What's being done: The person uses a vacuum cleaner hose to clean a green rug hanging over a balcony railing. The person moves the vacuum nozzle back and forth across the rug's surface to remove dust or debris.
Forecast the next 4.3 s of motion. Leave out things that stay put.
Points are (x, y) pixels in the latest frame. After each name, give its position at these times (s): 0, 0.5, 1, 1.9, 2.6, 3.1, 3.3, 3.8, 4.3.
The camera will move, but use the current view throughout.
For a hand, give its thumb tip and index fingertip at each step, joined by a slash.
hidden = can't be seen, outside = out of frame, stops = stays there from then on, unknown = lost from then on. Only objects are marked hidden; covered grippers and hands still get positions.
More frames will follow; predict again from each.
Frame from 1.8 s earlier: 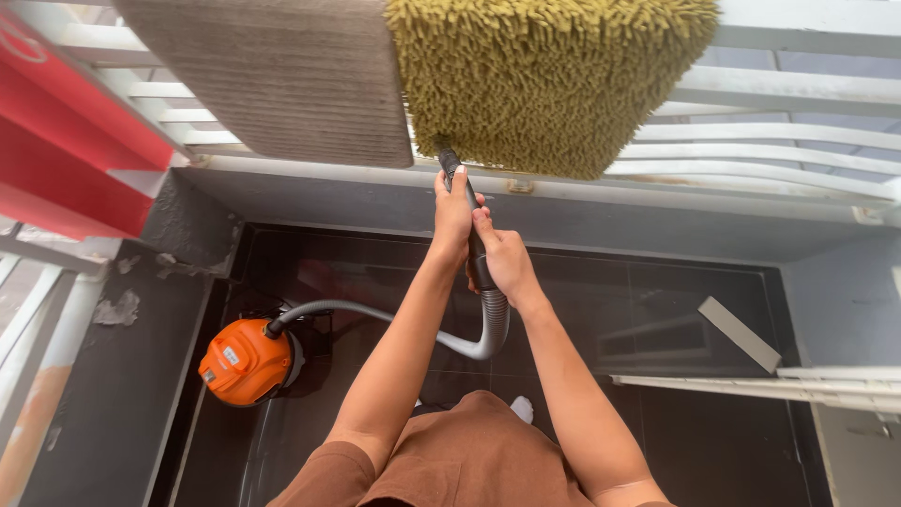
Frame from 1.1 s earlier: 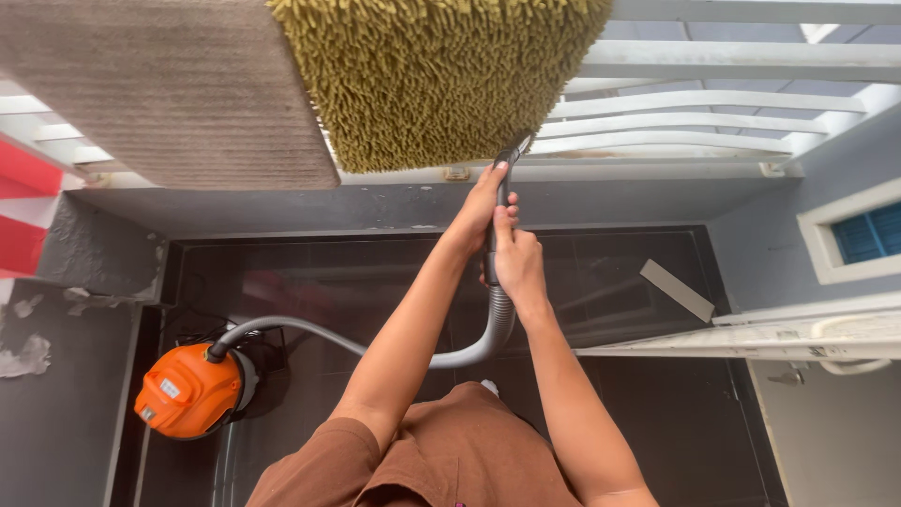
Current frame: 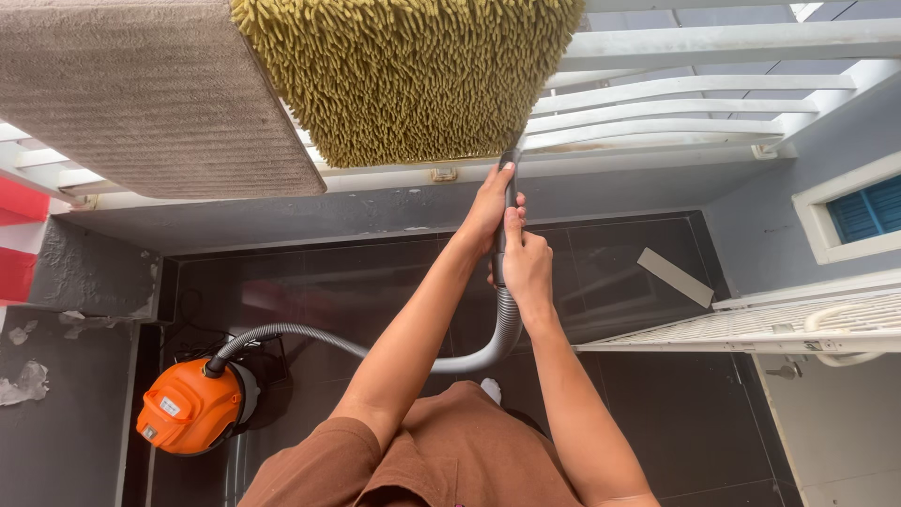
vacuum hose with dark handle and nozzle: (508, 200) (401, 208) (425, 207) (395, 200) (462, 205) (362, 206) (427, 203) (473, 198) (368, 201)
left hand: (509, 165)/(513, 161) (393, 178)/(404, 184) (410, 171)/(397, 168) (380, 168)/(370, 162) (464, 168)/(470, 155) (342, 174)/(331, 162) (415, 164)/(392, 155) (471, 167)/(475, 152) (347, 165)/(340, 149)
right hand: (514, 209)/(495, 258) (398, 218)/(401, 269) (437, 211)/(426, 258) (411, 213)/(404, 264) (461, 223)/(448, 267) (379, 225)/(377, 274) (445, 219)/(427, 268) (472, 222)/(462, 269) (385, 222)/(380, 274)

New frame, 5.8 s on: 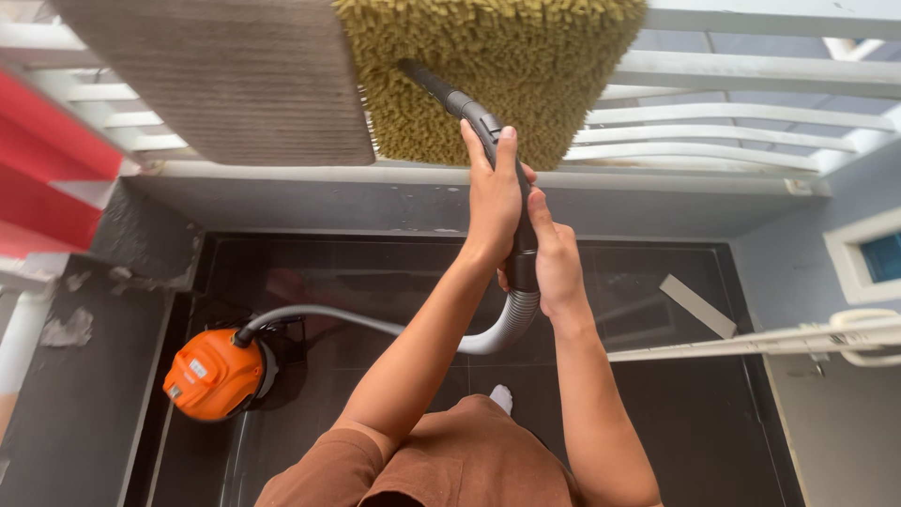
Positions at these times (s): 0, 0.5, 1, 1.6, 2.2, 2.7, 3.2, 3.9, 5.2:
vacuum hose with dark handle and nozzle: (520, 176) (590, 175) (409, 177) (589, 194) (412, 181) (481, 179) (610, 191) (385, 176) (458, 179)
left hand: (511, 129)/(460, 116) (600, 135)/(591, 115) (398, 139)/(407, 130) (591, 141)/(550, 131) (407, 144)/(414, 127) (465, 129)/(433, 118) (622, 147)/(598, 128) (364, 127)/(359, 102) (449, 146)/(423, 120)
right hand: (544, 195)/(504, 239) (590, 201)/(552, 235) (410, 210)/(407, 253) (609, 225)/(553, 256) (403, 217)/(402, 248) (499, 209)/(470, 252) (604, 231)/(560, 258) (389, 218)/(383, 250) (471, 241)/(453, 262)

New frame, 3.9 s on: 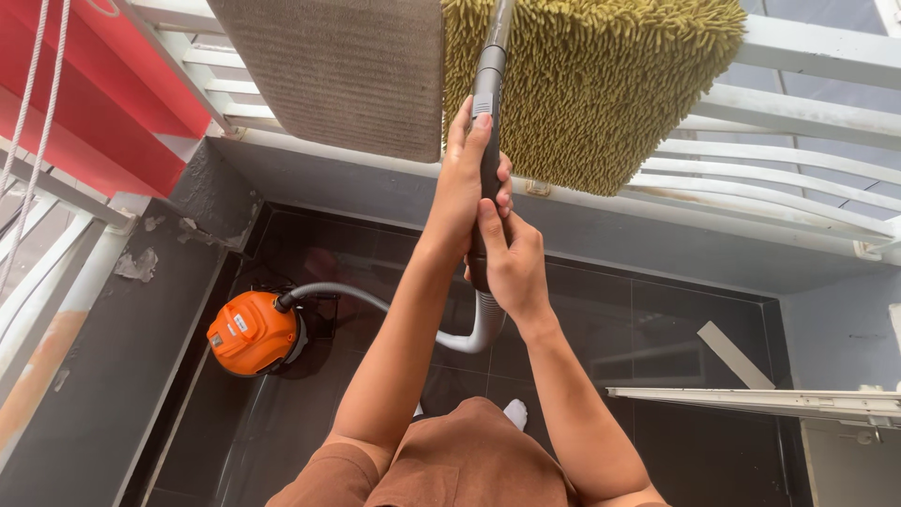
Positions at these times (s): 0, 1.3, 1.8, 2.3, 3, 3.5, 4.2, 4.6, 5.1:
vacuum hose with dark handle and nozzle: (490, 166) (556, 181) (639, 180) (636, 160) (635, 154) (672, 177) (539, 142) (686, 163) (553, 141)
left hand: (485, 117)/(476, 96) (559, 147)/(530, 122) (654, 138)/(588, 84) (668, 192)/(600, 101) (656, 185)/(616, 110) (684, 196)/(670, 141) (563, 172)/(518, 107) (699, 199)/(673, 122) (571, 169)/(535, 108)
right hand: (488, 205)/(472, 236) (558, 242)/(533, 260) (651, 242)/(624, 224) (646, 246)/(590, 254) (614, 239)/(570, 243) (636, 236)/(614, 237) (545, 225)/(507, 243) (655, 242)/(611, 247) (553, 224)/(531, 217)

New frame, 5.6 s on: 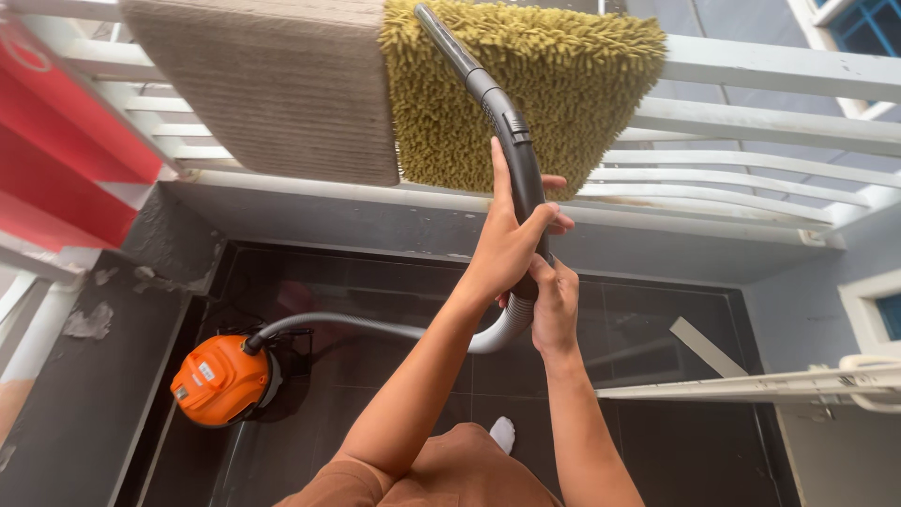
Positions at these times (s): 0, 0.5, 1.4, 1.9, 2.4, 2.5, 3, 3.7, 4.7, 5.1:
vacuum hose with dark handle and nozzle: (525, 179) (632, 187) (540, 196) (670, 225) (466, 194) (427, 199) (513, 206) (595, 209) (488, 204) (498, 211)
left hand: (554, 196)/(484, 132) (650, 210)/(620, 145) (570, 202)/(505, 156) (699, 247)/(659, 182) (486, 204)/(445, 157) (450, 206)/(404, 163) (542, 216)/(482, 163) (610, 169)/(565, 127) (494, 164)/(486, 135) (507, 182)/(468, 148)
right hand: (539, 253)/(512, 263) (589, 263)/(576, 273) (556, 279)/(531, 275) (634, 310)/(611, 307) (467, 287)/(457, 297) (445, 288)/(430, 300) (521, 295)/(495, 301) (601, 255)/(555, 281) (489, 244)/(461, 274) (508, 259)/(475, 280)

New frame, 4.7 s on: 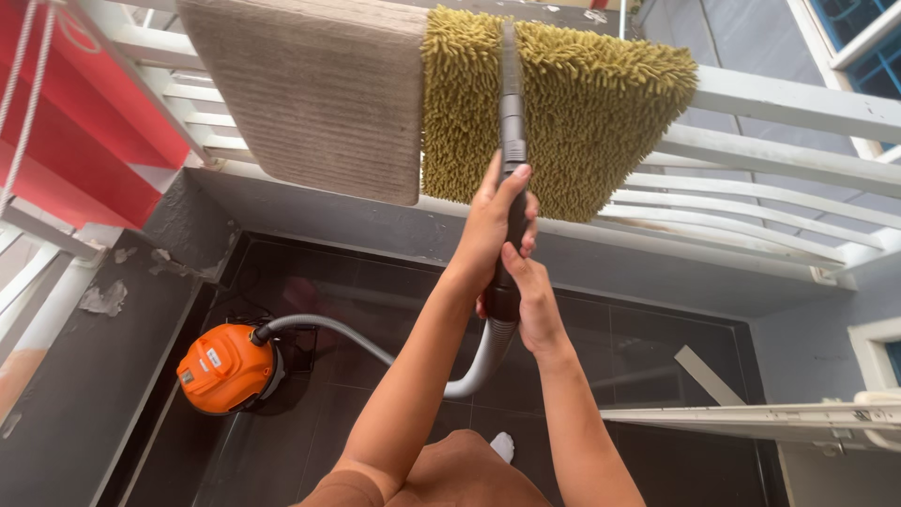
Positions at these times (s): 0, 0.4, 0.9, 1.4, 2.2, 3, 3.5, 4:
vacuum hose with dark handle and nozzle: (517, 208) (524, 217) (573, 234) (411, 255) (620, 249) (463, 242) (550, 245) (620, 258)
left hand: (527, 170)/(518, 143) (538, 188)/(499, 155) (587, 209)/(567, 172) (404, 225)/(384, 191) (650, 250)/(593, 206) (470, 209)/(464, 185) (562, 216)/(515, 195) (647, 230)/(638, 203)
right hand: (515, 246)/(484, 275) (531, 264)/(496, 283) (555, 277)/(527, 297) (417, 290)/(402, 316) (625, 308)/(589, 328) (457, 271)/(441, 309) (559, 274)/(528, 302) (603, 275)/(568, 300)

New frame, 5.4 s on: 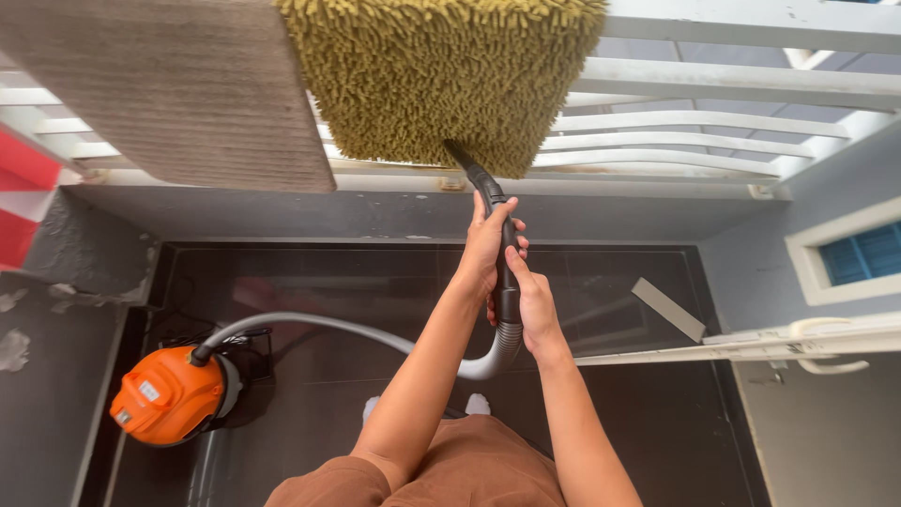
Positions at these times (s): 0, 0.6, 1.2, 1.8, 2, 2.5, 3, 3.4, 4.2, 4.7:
vacuum hose with dark handle and nozzle: (507, 234) (403, 242) (374, 235) (494, 230) (512, 225) (405, 244) (400, 238) (406, 237) (393, 244) (382, 237)
left hand: (515, 200)/(499, 188) (408, 204)/(408, 196) (372, 201)/(355, 186) (498, 188)/(469, 178) (523, 187)/(496, 170) (400, 197)/(398, 198) (396, 196)/(382, 183) (402, 202)/(393, 193) (390, 218)/(373, 197) (378, 214)/(347, 186)
right hand: (515, 249)/(495, 287) (401, 259)/(399, 305) (382, 256)/(373, 295) (508, 233)/(481, 268) (527, 238)/(492, 274) (412, 245)/(398, 290) (414, 249)/(394, 287) (418, 253)/(402, 288) (411, 270)/(400, 302) (409, 277)/(395, 301)

